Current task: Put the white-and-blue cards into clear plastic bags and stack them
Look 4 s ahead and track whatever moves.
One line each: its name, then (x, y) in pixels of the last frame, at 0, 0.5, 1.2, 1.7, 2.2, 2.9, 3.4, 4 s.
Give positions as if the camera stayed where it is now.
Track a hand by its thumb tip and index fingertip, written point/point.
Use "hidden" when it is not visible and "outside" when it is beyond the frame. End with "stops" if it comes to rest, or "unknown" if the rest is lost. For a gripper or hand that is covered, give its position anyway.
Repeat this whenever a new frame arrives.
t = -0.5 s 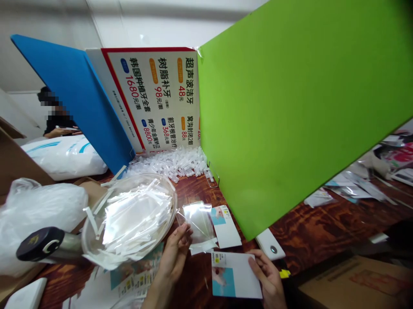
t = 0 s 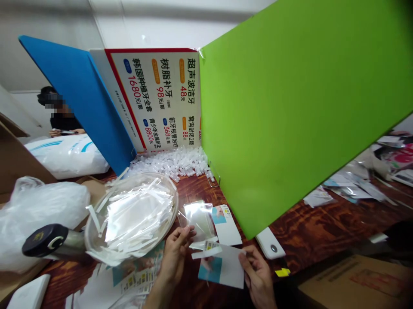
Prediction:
white-and-blue card: (222, 264) (206, 243) (163, 273) (127, 281) hidden hidden hidden hidden
clear plastic bag: (201, 234) (207, 241) (164, 274) (127, 281) hidden hidden hidden hidden
white-and-blue card: (226, 225) (226, 225) (226, 225) (226, 225) (226, 227) (226, 270) (214, 260) (213, 275)
clear plastic bag: hidden hidden (199, 224) (199, 224) (197, 225) (197, 227) (198, 245) (200, 250)
left hand: (188, 228)/(189, 229) (197, 238)/(200, 239) (148, 290)/(149, 269) (110, 284)/(117, 271) (193, 229)/(188, 219) (186, 226)/(187, 229) (185, 233)/(185, 235) (181, 234)/(181, 236)
right hand: (239, 253)/(240, 256) (222, 247)/(225, 252) (205, 270)/(204, 253) (229, 240)/(238, 237) (233, 240)/(239, 235) (243, 261)/(242, 261) (231, 253)/(231, 250) (230, 258)/(229, 257)

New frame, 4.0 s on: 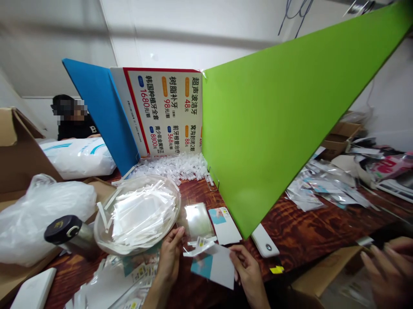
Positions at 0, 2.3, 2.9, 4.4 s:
white-and-blue card: (214, 264) (120, 286) stops
clear plastic bag: (201, 242) (118, 286) stops
white-and-blue card: (225, 226) (225, 228) (235, 249) (200, 246)
clear plastic bag: (198, 220) (200, 223) (190, 223) (202, 251)
left hand: (184, 228)/(184, 231) (197, 227)/(193, 218) (190, 227)/(192, 231) (208, 269)/(213, 257)
right hand: (229, 252)/(228, 253) (234, 236)/(239, 240) (246, 251)/(246, 251) (213, 267)/(215, 240)

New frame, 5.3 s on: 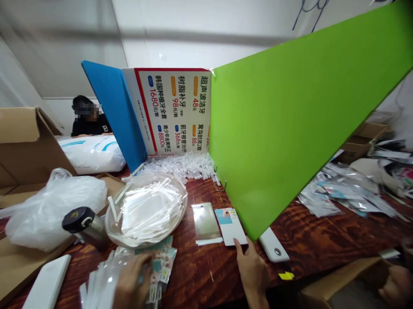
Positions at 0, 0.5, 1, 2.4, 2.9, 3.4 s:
white-and-blue card: (148, 266) (186, 257) stops
clear plastic bag: (146, 267) (186, 257) stops
white-and-blue card: (230, 227) (229, 229) (237, 254) (154, 275) (146, 272) (146, 272)
clear plastic bag: (206, 223) (205, 223) (198, 224) (153, 277) (145, 272) (145, 272)
white-and-blue card: hidden hidden (230, 224) (230, 224) (231, 227) (238, 229)
left hand: (152, 262)/(154, 256) (200, 230)/(199, 222) (197, 221)/(199, 226) (137, 290)/(139, 279) (170, 254)/(172, 246) (200, 220)/(196, 221)
right hand: (238, 239)/(245, 238) (238, 238)/(244, 241) (254, 257)/(255, 255) (239, 245)/(235, 237) (238, 237)/(245, 237) (249, 242)/(251, 244)

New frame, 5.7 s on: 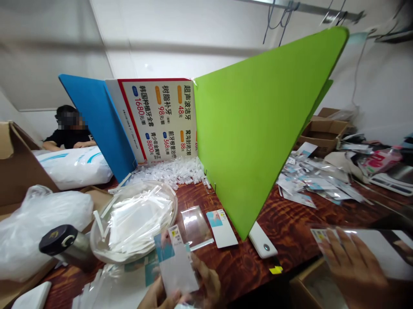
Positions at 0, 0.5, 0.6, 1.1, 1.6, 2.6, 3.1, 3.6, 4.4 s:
white-and-blue card: (176, 262) (142, 286) (136, 291) (136, 291) (136, 291) (136, 291) (136, 291) (136, 291) hidden
clear plastic bag: (177, 265) (141, 287) (134, 291) (134, 291) (134, 291) (134, 291) (134, 291) (134, 291) hidden
white-and-blue card: (222, 228) (222, 228) (222, 228) (224, 227) (230, 242) (199, 250) (195, 281) (166, 299) outside
clear plastic bag: (196, 227) (196, 227) (196, 227) (196, 227) (193, 226) (205, 259) (199, 286) (166, 303) outside
stack of bagged cards: (123, 288) (123, 288) (123, 288) (123, 288) (123, 288) (123, 288) (123, 288) (123, 288) (131, 302)
right hand: (322, 249)/(325, 231) (226, 236)/(232, 232) (229, 236)/(233, 233) (232, 235)/(236, 233) (244, 247)/(242, 247) (216, 259)/(213, 239) outside/(200, 259) (193, 298)/(190, 282) (177, 274)/(190, 256)

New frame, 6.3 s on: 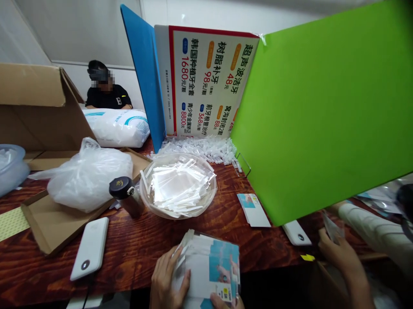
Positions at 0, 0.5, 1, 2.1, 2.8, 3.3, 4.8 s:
stack of bagged cards: (206, 272) (211, 259) (197, 246) (196, 230) (195, 243) (198, 239) (194, 233)
left hand: (185, 270)/(183, 249) (187, 264)/(180, 247) (179, 244)/(164, 230) (164, 241)/(165, 234) (157, 248)/(161, 243) (163, 237)/(172, 236) (163, 249)/(162, 244)

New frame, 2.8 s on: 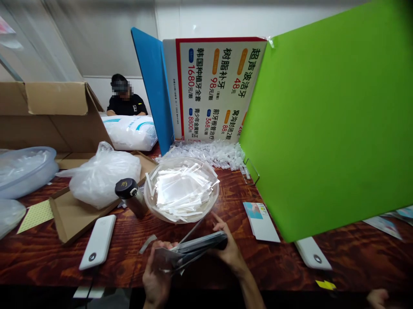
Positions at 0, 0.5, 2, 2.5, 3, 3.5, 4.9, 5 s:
stack of bagged cards: (192, 250) (195, 246) (191, 239) (193, 239) (194, 241) (195, 243) (193, 239) (194, 239)
left hand: (154, 250)/(159, 245) (160, 239)/(169, 240) (160, 252)/(160, 247) (145, 256)/(150, 254) (154, 256)/(161, 256) (161, 256)/(164, 256) (128, 254)/(126, 253) (126, 256)/(124, 256)
right hand: (208, 246)/(213, 233) (209, 246)/(211, 222) (207, 242)/(206, 237) (210, 241)/(211, 232) (205, 252)/(207, 235) (210, 250)/(211, 237) (204, 247)/(206, 238) (204, 247)/(206, 238)

